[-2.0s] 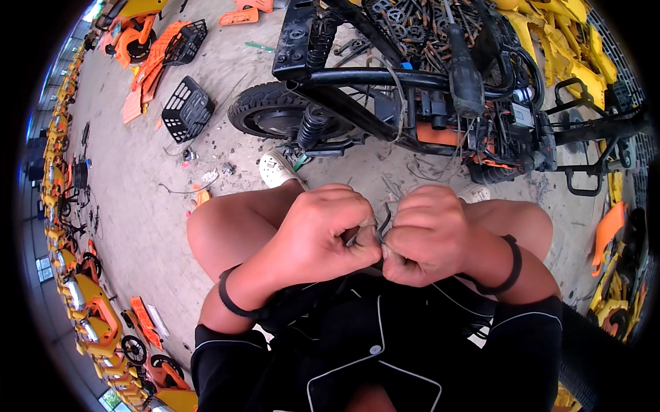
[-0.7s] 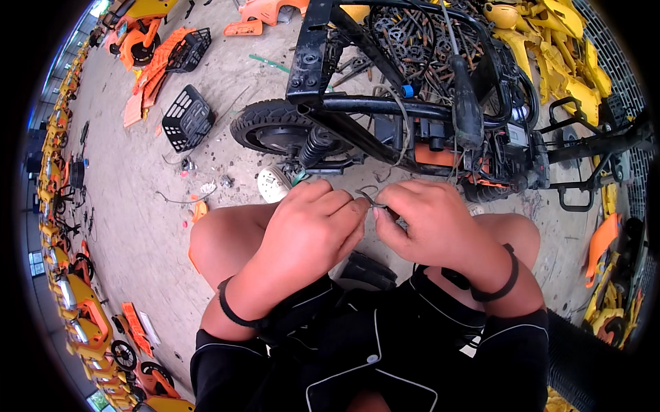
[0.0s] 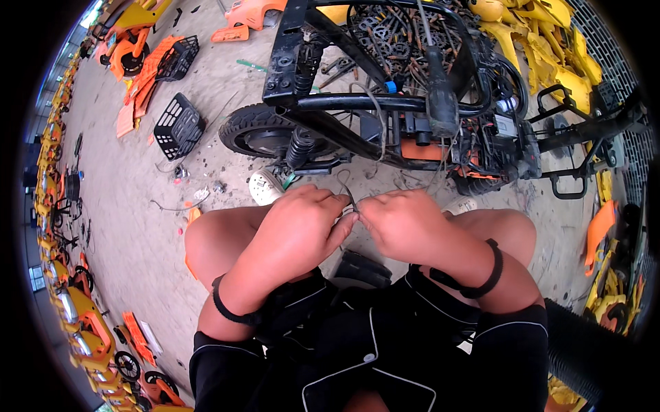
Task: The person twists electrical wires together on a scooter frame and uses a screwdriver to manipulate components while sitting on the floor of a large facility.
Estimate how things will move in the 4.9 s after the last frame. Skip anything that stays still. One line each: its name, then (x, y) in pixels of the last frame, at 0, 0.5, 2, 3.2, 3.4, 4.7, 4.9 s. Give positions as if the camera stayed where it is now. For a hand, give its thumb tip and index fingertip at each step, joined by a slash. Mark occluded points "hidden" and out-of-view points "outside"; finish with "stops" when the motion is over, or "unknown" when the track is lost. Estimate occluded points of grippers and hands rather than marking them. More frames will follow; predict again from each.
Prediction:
short thin gray electrical cable: (354, 206) (332, 201) (366, 242) (357, 259) (385, 255) (369, 207) (364, 182)
left hand: (348, 222)/(343, 208) (340, 196)/(333, 193) (353, 258)/(350, 250) (334, 242)/(323, 236) (311, 217)/(318, 223) (358, 213)/(368, 190) (354, 202)/(358, 187)
right hand: (370, 222)/(376, 219) (346, 209)/(349, 202) (381, 262)/(401, 256) (373, 299)/(390, 293) (396, 261)/(415, 255) (386, 214)/(385, 222) (381, 173)/(372, 169)

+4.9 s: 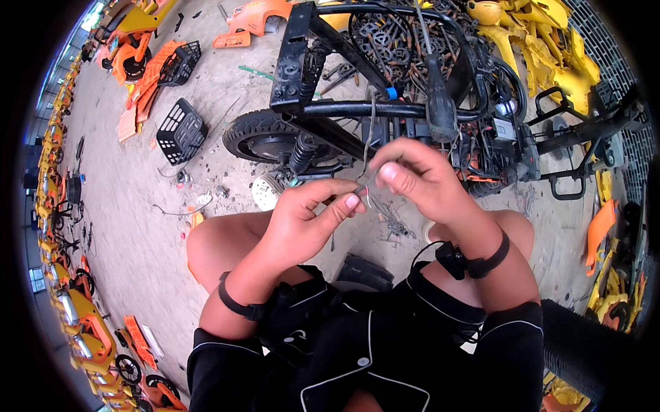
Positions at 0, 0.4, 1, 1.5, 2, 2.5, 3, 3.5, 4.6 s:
short thin gray electrical cable: (366, 185) (356, 176) (364, 182) (366, 182) (380, 202) (385, 202) (371, 209) (372, 206) (353, 230)
left hand: (356, 205)/(361, 191) (354, 190)/(360, 178) (366, 197)/(372, 187) (366, 192)/(365, 157) (364, 201)/(364, 190) (373, 205)/(367, 194) (353, 215)/(362, 203) (366, 223)/(355, 216) (342, 242)/(333, 242)
right hand: (383, 176)/(374, 173) (365, 190)/(361, 162) (372, 179)/(366, 165) (373, 179)/(370, 178) (387, 195)/(385, 195) (394, 187)/(381, 183) (371, 214)/(385, 212) (375, 206)/(378, 212) (352, 236)/(368, 230)

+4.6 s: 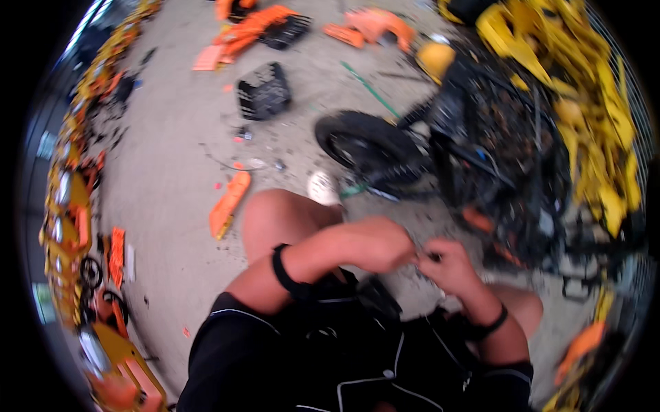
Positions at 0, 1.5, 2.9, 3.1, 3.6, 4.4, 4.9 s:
short thin gray electrical cable: (418, 255) (431, 292) (419, 312) (401, 277) (377, 241) (406, 247) (433, 247)
left hand: (407, 262)/(396, 258) (417, 305)/(406, 293) (402, 321)/(398, 311) (392, 273)/(387, 282) (377, 216)/(363, 263) (403, 233)/(406, 267) (433, 244)/(426, 268)
right hand: (414, 261)/(427, 261) (433, 294)/(441, 298) (424, 301)/(429, 307) (409, 296)/(412, 281) (393, 265)/(390, 242) (430, 233)/(425, 243) (451, 252)/(450, 249)

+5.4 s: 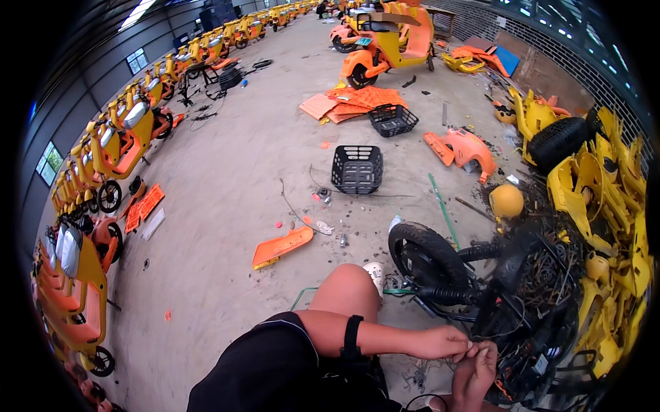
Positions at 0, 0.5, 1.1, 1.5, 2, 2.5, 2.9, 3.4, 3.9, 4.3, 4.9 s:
short thin gray electrical cable: (469, 348) (474, 353) (471, 362) (450, 359) (443, 355) (438, 355) (448, 351) (461, 343) (467, 344) (465, 340) (473, 344)
left hand: (471, 348)/(457, 362) (472, 355)/(465, 349) (471, 363)/(463, 358) (447, 368)/(438, 354) (438, 359)/(431, 353) (432, 357)/(428, 351) (445, 352)/(446, 346) (472, 336)/(467, 342) (477, 327)/(472, 336) (476, 318)/(473, 329) (475, 320)/(478, 334)
right hand: (491, 351)/(489, 343) (479, 348)/(472, 357) (475, 362)/(462, 368) (450, 363)/(447, 365) (440, 357)/(444, 361) (438, 357)/(444, 364) (446, 355)/(442, 365) (461, 349)/(453, 351) (467, 354)/(459, 358) (478, 343)/(473, 337) (485, 339)/(480, 330)

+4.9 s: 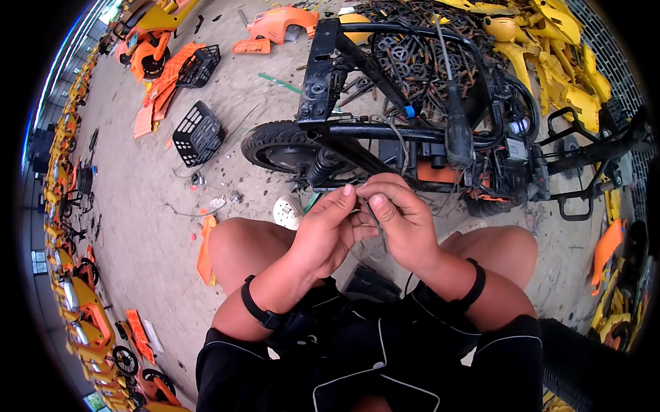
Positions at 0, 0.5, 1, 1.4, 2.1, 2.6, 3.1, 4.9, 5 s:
short thin gray electrical cable: (369, 213) (398, 228) (408, 232) (406, 225) (377, 186) (369, 206) (361, 204) (366, 213) (365, 213)
left hand: (347, 184)/(370, 193) (363, 193)/(372, 211) (374, 196)/(388, 219) (377, 190)/(389, 207) (368, 184)/(365, 187) (368, 204)/(373, 207) (359, 196)/(361, 193) (359, 224)/(349, 223) (359, 224)/(349, 223)
right hand: (375, 200)/(360, 194) (390, 180)/(368, 173) (411, 180)/(384, 157) (414, 172)/(387, 151) (375, 195)/(378, 184) (370, 202)/(374, 219) (364, 200)/(368, 212) (367, 221)/(378, 219) (367, 221)/(378, 220)

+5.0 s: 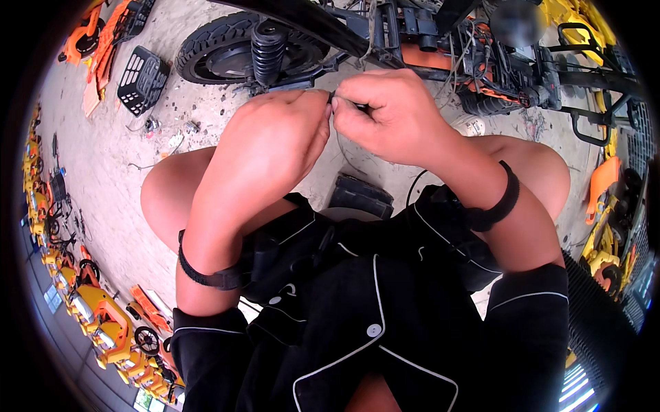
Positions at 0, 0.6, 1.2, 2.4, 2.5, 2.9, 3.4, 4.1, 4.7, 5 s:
short thin gray electrical cable: (332, 103) (327, 106) (343, 133) (361, 167) (362, 167) (367, 182) (320, 136) (321, 115) (333, 111) (352, 98)
left hand: (324, 119)/(309, 120) (310, 140)/(305, 134) (327, 169)/(326, 157) (336, 220)/(345, 203) (334, 223)/(345, 207) (344, 236)/(340, 224) (301, 153)/(326, 174) (290, 124)/(324, 169) (307, 110)/(346, 145) (333, 106)/(333, 61)
right hand: (336, 114)/(353, 111) (333, 122)/(351, 122) (352, 144)/(379, 145) (374, 167)/(394, 170) (374, 170)/(395, 171) (382, 184)/(399, 180) (364, 185)/(324, 102) (347, 118)/(341, 103) (384, 61)/(353, 56) (385, 43)/(359, 42)

